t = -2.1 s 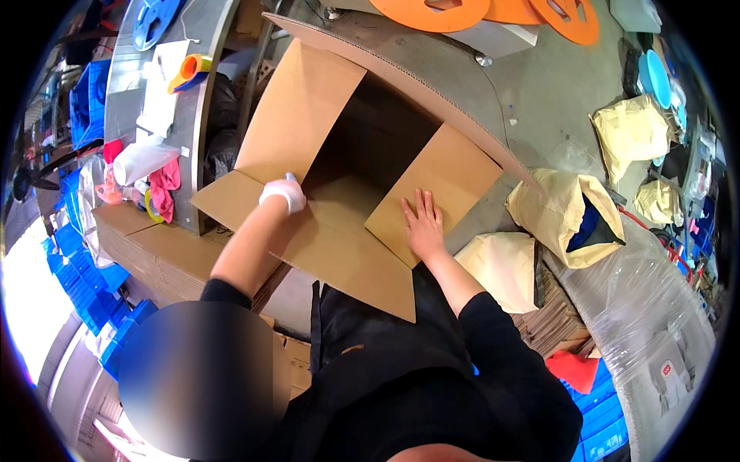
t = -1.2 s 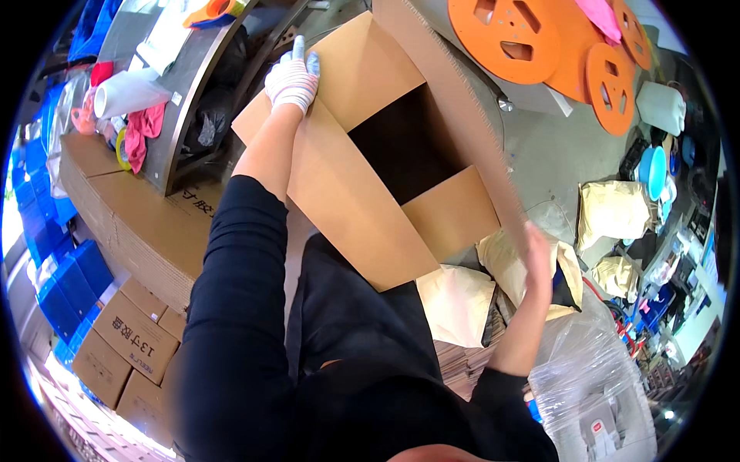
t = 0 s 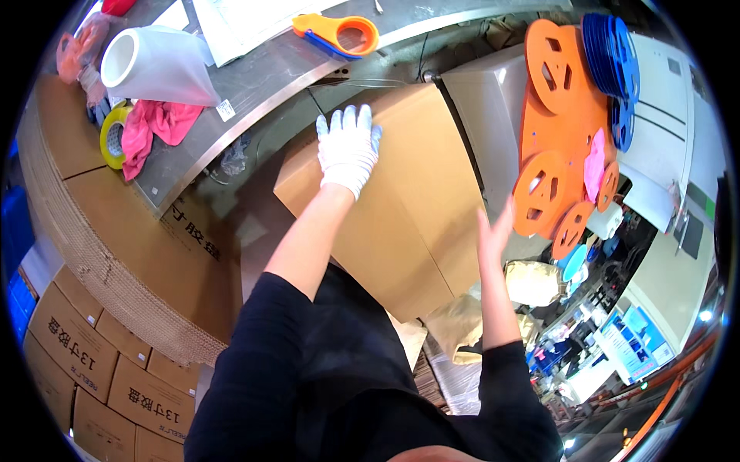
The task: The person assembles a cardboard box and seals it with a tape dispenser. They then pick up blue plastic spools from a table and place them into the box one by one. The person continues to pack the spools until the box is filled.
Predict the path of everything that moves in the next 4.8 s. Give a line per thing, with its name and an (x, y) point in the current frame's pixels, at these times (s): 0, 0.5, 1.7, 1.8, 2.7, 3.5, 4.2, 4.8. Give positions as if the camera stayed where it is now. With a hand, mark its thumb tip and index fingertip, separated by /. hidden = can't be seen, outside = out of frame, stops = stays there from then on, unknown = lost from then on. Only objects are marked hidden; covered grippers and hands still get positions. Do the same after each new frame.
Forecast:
brown cardboard box: (387, 196) (379, 198) (388, 212) (388, 212) (410, 239) (404, 238) (389, 217) (385, 240)
orange and blue tape dispenser: (338, 36) (353, 35) (409, 220) (406, 217) (456, 299) (463, 315) (472, 288) (458, 313)
left hand: (375, 128)/(364, 107) (380, 139)/(371, 115) (315, 91)/(317, 95) (315, 96)/(311, 103) (365, 137)/(375, 107) (450, 276)/(466, 264) (457, 281)/(469, 269) (339, 141)/(318, 152)
right hand: (477, 215)/(507, 200) (362, 67)/(369, 54) (410, 242)/(409, 224) (407, 237)/(406, 221) (451, 309)/(455, 299) (458, 327)/(461, 317) (459, 281)/(454, 279) (448, 301)/(444, 297)

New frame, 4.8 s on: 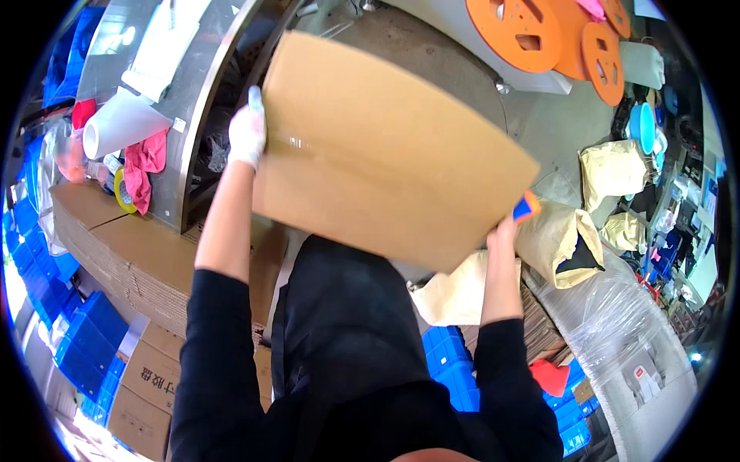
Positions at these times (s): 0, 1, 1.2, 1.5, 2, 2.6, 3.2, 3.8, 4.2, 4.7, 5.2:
brown cardboard box: (387, 156) (424, 256) (404, 231) (420, 156) (420, 135) (344, 86) (340, 98) (316, 94) (306, 110) stops
orange and blue tape dispenser: (525, 208) (484, 269) (475, 281) (408, 176) (386, 168) outside outside outside stops
left hand: (258, 88)/(264, 111) (331, 261)/(358, 222) (331, 221)/(344, 180) (366, 182)/(338, 136) (300, 122)/(292, 109) (212, 89)/(217, 70) (184, 105)/(178, 86) (438, 1)/outside outside outside outside
right hand: (510, 200)/(506, 198) (500, 319)/(494, 308) (468, 291)/(461, 275) (394, 199)/(394, 188) (376, 190)/(381, 182) outside outside outside unknown

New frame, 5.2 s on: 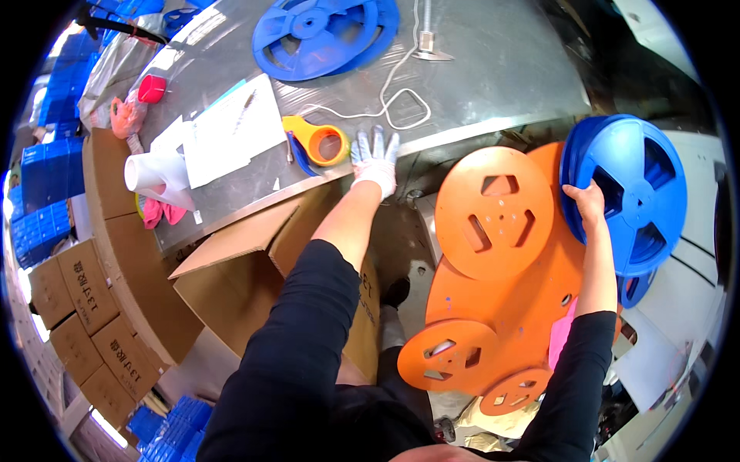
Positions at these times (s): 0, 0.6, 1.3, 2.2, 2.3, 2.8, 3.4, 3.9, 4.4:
stack of blue plastic spools: (624, 194) (514, 424) outside outside outside outside (334, 457) (358, 458) (353, 452)
blue plastic spool: hidden hidden hidden hidden hidden hidden outside (205, 395) (249, 431)
left hand: (386, 178)/(393, 134) (360, 378)/(373, 365) (248, 394)/(247, 379) (213, 447)/(198, 439) (229, 461)/(211, 452) (240, 437)/(229, 421) (250, 453)/(258, 461) (197, 427)/(198, 418) (218, 454)/(221, 444)
right hand: (567, 188)/(572, 178) outside outside outside outside outside outside outside outside

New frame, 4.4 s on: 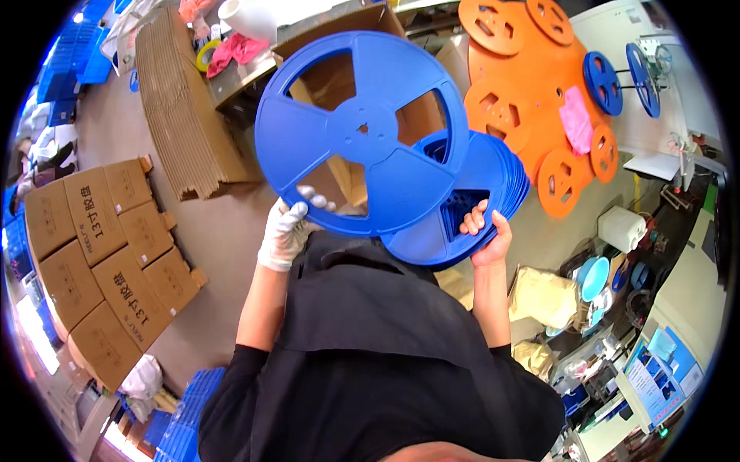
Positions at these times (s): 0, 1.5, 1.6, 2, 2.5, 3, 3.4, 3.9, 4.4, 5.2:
stack of blue plastic spools: (460, 199) (389, 207) (387, 203) (385, 148) (373, 145) (384, 69) (424, 68) (442, 95) (427, 78) (412, 88)
blue plastic spool: (362, 133) (415, 102) (414, 104) (414, 104) (414, 104) (414, 104) hidden hidden hidden hidden
blue plastic spool with handwritten marks: outside outside outside outside outside outside outside (322, 0) (304, 6) (290, 24)
left hand: (301, 201)/(308, 186) (423, 102)/(422, 106) (422, 100)/(421, 104) outside outside outside outside (261, 63)/(272, 61) (253, 73)/(262, 71) (245, 89)/(253, 88)
right hand: (498, 211)/(484, 206) (414, 240)/(403, 236) (413, 236)/(403, 232) (384, 180)/(382, 179) (364, 167)/(364, 175) (357, 87)/(364, 96) (341, 90)/(361, 99) (361, 166)/(372, 147) (369, 150)/(375, 137) (379, 159)/(379, 146)

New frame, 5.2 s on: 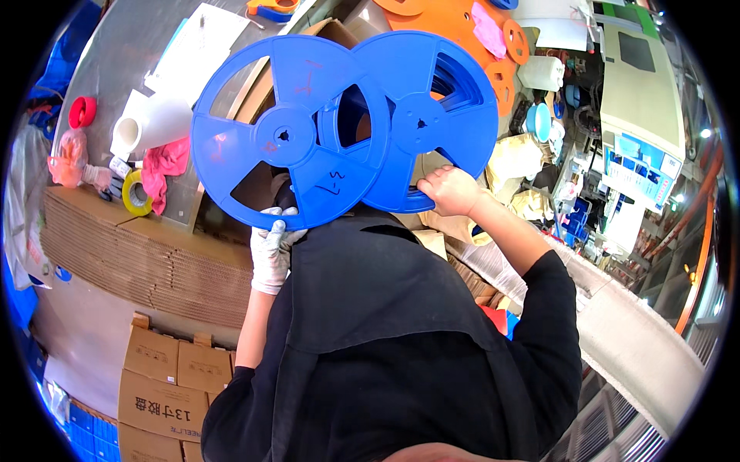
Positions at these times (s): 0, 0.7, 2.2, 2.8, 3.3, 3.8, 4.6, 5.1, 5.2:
stack of blue plastic spools: (416, 122) (403, 121) (387, 127) (394, 124) (403, 124) (412, 94) (516, 77) (521, 104) (507, 114)
blue plastic spool with handwritten marks: (288, 133) (277, 136) (284, 134) (283, 122) (286, 120) (287, 101) (399, 10) (432, 23) (414, 19)
left hand: (280, 221)/(278, 211) (274, 221)/(271, 210) (275, 205)/(272, 196) (276, 203)/(273, 195) (278, 208)/(271, 198) (279, 187)/(275, 176) (336, 97)/(335, 82) (353, 93)/(355, 79) (335, 90)/(337, 75)
right hand: (434, 196)/(430, 188) (419, 195)/(421, 188) (394, 200)/(389, 187) (392, 197)/(396, 189) (398, 198)/(401, 189) (422, 171)/(419, 160) (480, 145)/(483, 137) (475, 169)/(479, 160) (466, 179)/(469, 166)

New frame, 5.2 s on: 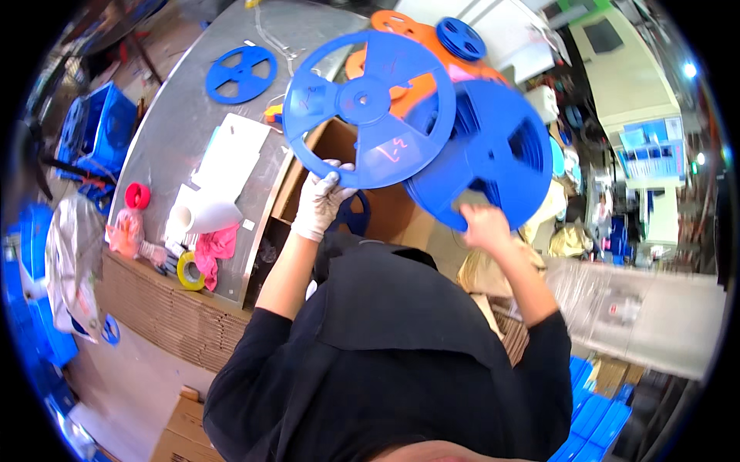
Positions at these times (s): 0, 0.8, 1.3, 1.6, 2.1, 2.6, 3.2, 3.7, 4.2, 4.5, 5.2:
stack of blue plastic spools: (482, 155) (431, 277) (462, 283) (477, 293) (466, 299) (463, 299) (483, 271) (512, 240) (515, 257) (530, 235) (547, 209)
blue plastic spool: (353, 213) (353, 213) (353, 213) (337, 221) (369, 204) (375, 185) (398, 186) stops
blue plastic spool with handwritten marks: (368, 106) (242, 91) stops
left hand: (334, 174)/(335, 163) (262, 121)/(259, 111) (337, 224)/(338, 229) (317, 223)/(300, 220) (361, 202)/(360, 203) (364, 178)/(364, 182) (365, 205)/(360, 206) (412, 257)/(401, 242) (465, 308)/(477, 293) (487, 279)/(497, 265) (541, 227)/(550, 207)
right hand: (466, 225)/(465, 213) (436, 312)/(440, 310) (469, 320)/(471, 317) (475, 325)/(480, 322) (464, 331)/(465, 330) (458, 328)/(462, 330) (485, 290)/(484, 289) (568, 256)/(555, 259) (565, 259)/(553, 265) (575, 235)/(563, 240) (582, 212)/(568, 221)

